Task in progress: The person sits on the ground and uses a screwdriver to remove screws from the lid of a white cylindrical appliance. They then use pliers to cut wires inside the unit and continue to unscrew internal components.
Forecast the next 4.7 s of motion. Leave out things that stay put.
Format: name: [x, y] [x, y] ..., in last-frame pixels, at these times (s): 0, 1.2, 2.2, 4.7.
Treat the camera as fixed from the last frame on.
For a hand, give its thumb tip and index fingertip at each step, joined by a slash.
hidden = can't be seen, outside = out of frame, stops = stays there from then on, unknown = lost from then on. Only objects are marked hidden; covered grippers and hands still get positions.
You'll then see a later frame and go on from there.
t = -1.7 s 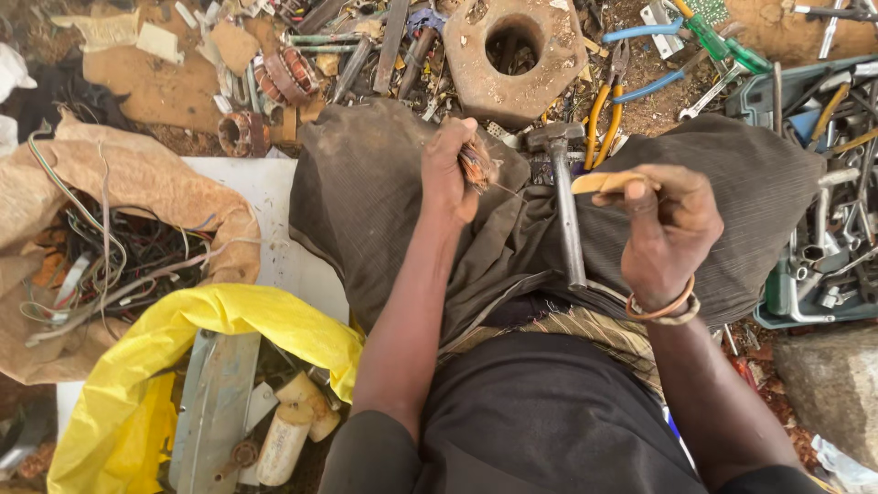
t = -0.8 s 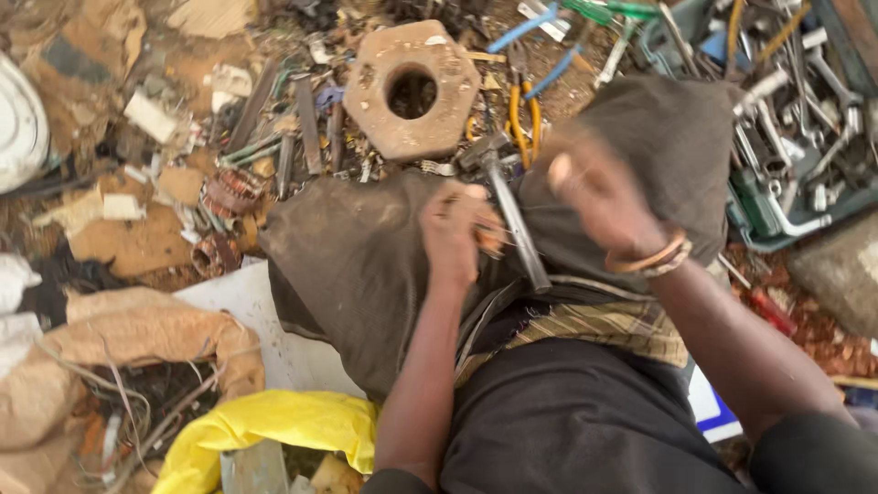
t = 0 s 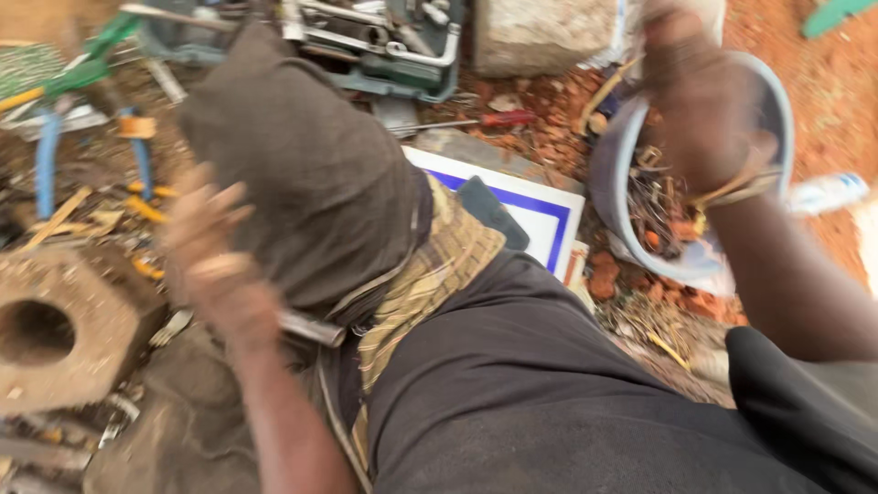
left hand: [210, 258]/[203, 198] outside [142, 493]/[140, 484] outside
right hand: [669, 68]/[660, 46] [499, 149]/[494, 139] [310, 342]/[281, 333] [306, 294]/[290, 286]

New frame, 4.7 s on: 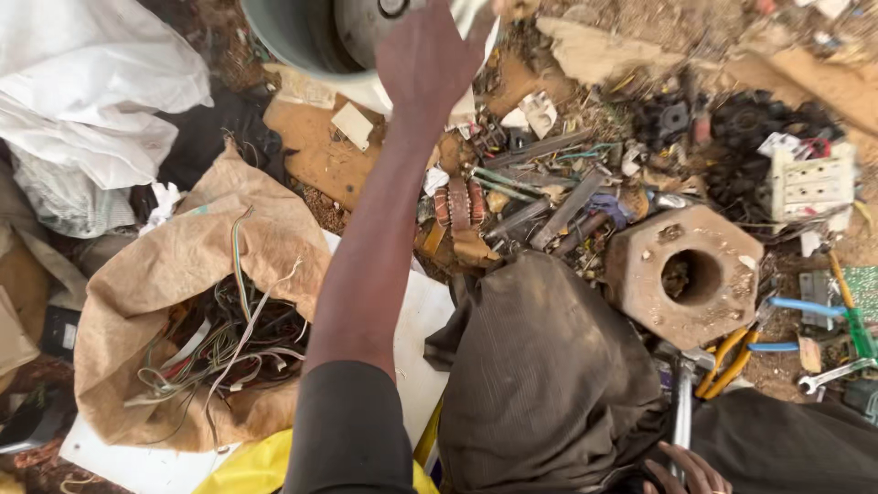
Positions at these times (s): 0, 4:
white cylindrical appliance: [359, 34] [828, 317]
left hand: [487, 4]/outside [846, 231]/outside
right hand: [642, 469]/[648, 454] [754, 467]/[767, 448]

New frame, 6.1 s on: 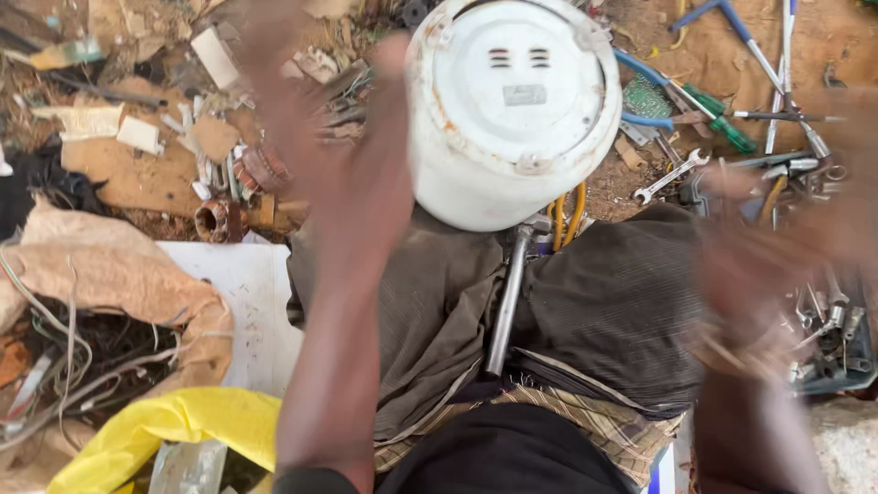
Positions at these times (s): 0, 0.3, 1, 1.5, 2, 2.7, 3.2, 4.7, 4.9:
white cylindrical appliance: [505, 113] [504, 114] [481, 116] [482, 116] [489, 119] [492, 119] [489, 120] [503, 114] [504, 115]
steel-handled hammer: [512, 288] [512, 288] [502, 290] [562, 259] [547, 217] [541, 234] stops
green-handled screwdriver with steel shaft: [708, 113] [708, 113] [708, 113] [708, 113] [708, 113] [681, 111] [687, 121] [644, 192] [641, 196]
left hand: [398, 88]/outside [478, 77]/[430, 25] [394, 78]/[406, 28] [410, 98]/[421, 49] [429, 91]/[430, 47] [434, 88]/[430, 48] [432, 90]/[428, 49] [450, 84]/[450, 38] [451, 86]/[449, 38]

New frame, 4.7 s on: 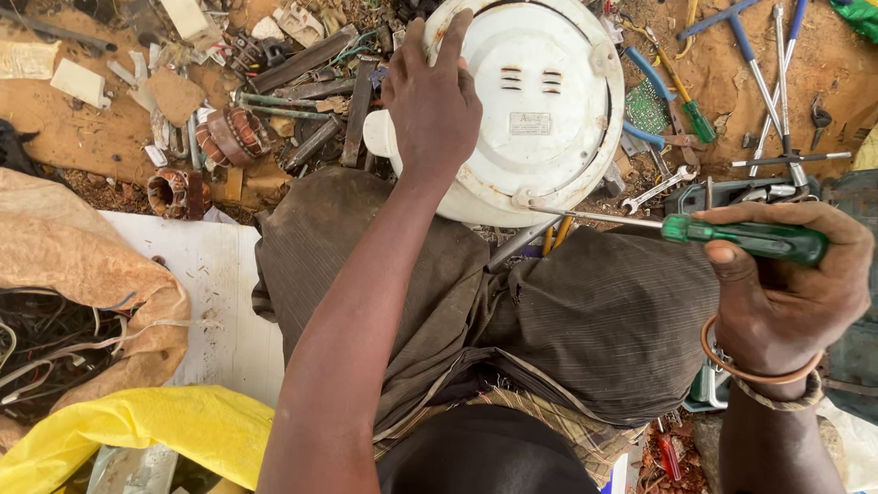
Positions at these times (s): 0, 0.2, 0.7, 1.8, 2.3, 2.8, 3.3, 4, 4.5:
green-handled screwdriver with steel shaft: [678, 228] [672, 231] [646, 221] [626, 218] [621, 203] [641, 199] [624, 206] [621, 206] [611, 186]
left hand: [459, 68]/[465, 15] [459, 72]/[464, 16] [460, 74]/[463, 20] [467, 86]/[463, 20] stops
right hand: [708, 239]/[776, 217] [705, 244]/[772, 222] [678, 239]/[709, 194] [667, 257]/[620, 226] [649, 254]/[650, 181] [638, 227]/[652, 182] [634, 217]/[666, 177] [681, 235]/[655, 201] [730, 95]/[710, 86]

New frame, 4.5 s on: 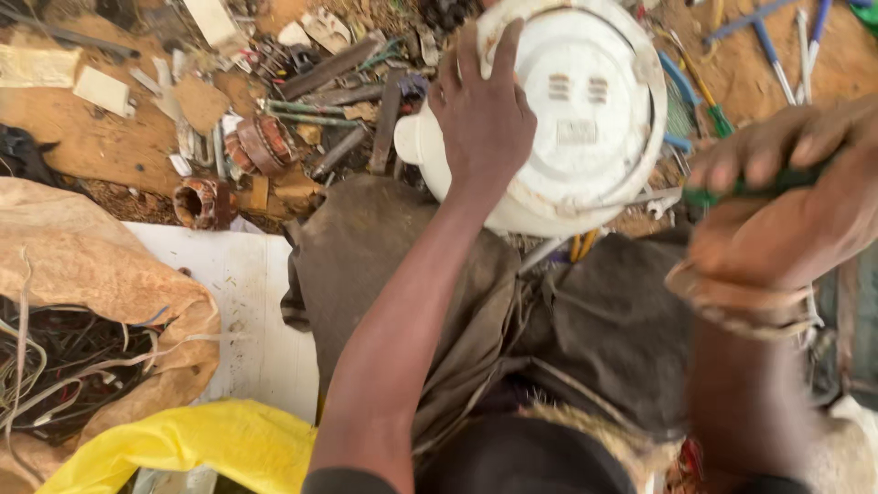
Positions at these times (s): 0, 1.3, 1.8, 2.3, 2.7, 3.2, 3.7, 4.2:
green-handled screwdriver with steel shaft: [697, 195] [682, 193] [702, 189] [686, 207] [685, 210] [677, 208] [684, 207] [661, 210]
right hand: [844, 104]/[810, 94] [866, 221]/[782, 253] [860, 166]/[770, 193] outside/[777, 233] [856, 204]/[773, 233] [828, 203]/[751, 244] [705, 216]/[714, 188] [746, 240]/[694, 208]

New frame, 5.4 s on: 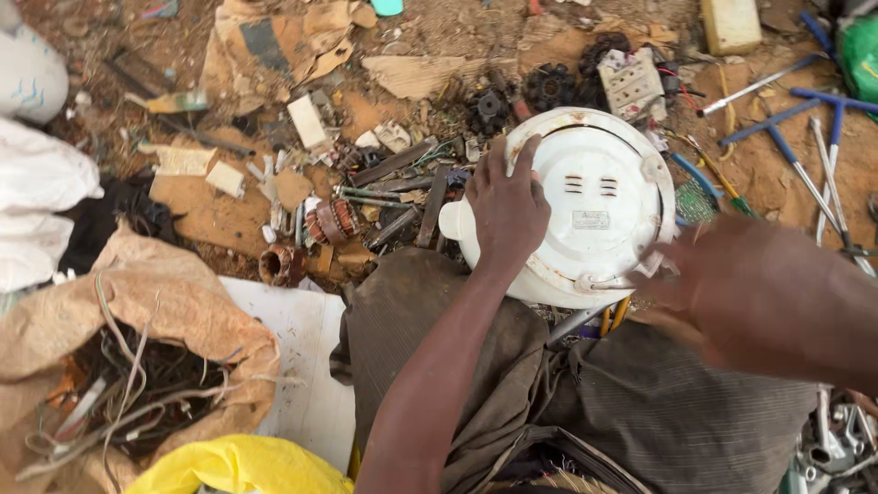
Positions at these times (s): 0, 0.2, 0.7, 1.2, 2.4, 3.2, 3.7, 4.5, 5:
green-handled screwdriver with steel shaft: [645, 284] [660, 262] [672, 280] [645, 281] [648, 293] [635, 299] [661, 278] [651, 286] [647, 281]
right hand: [690, 308]/[659, 275] [706, 198]/[685, 221] [773, 269]/[710, 293] [744, 289]/[695, 313] [733, 291]/[698, 313] [756, 289]/[702, 319] [681, 253]/[650, 268] [666, 328]/[645, 264] [701, 322]/[666, 276]

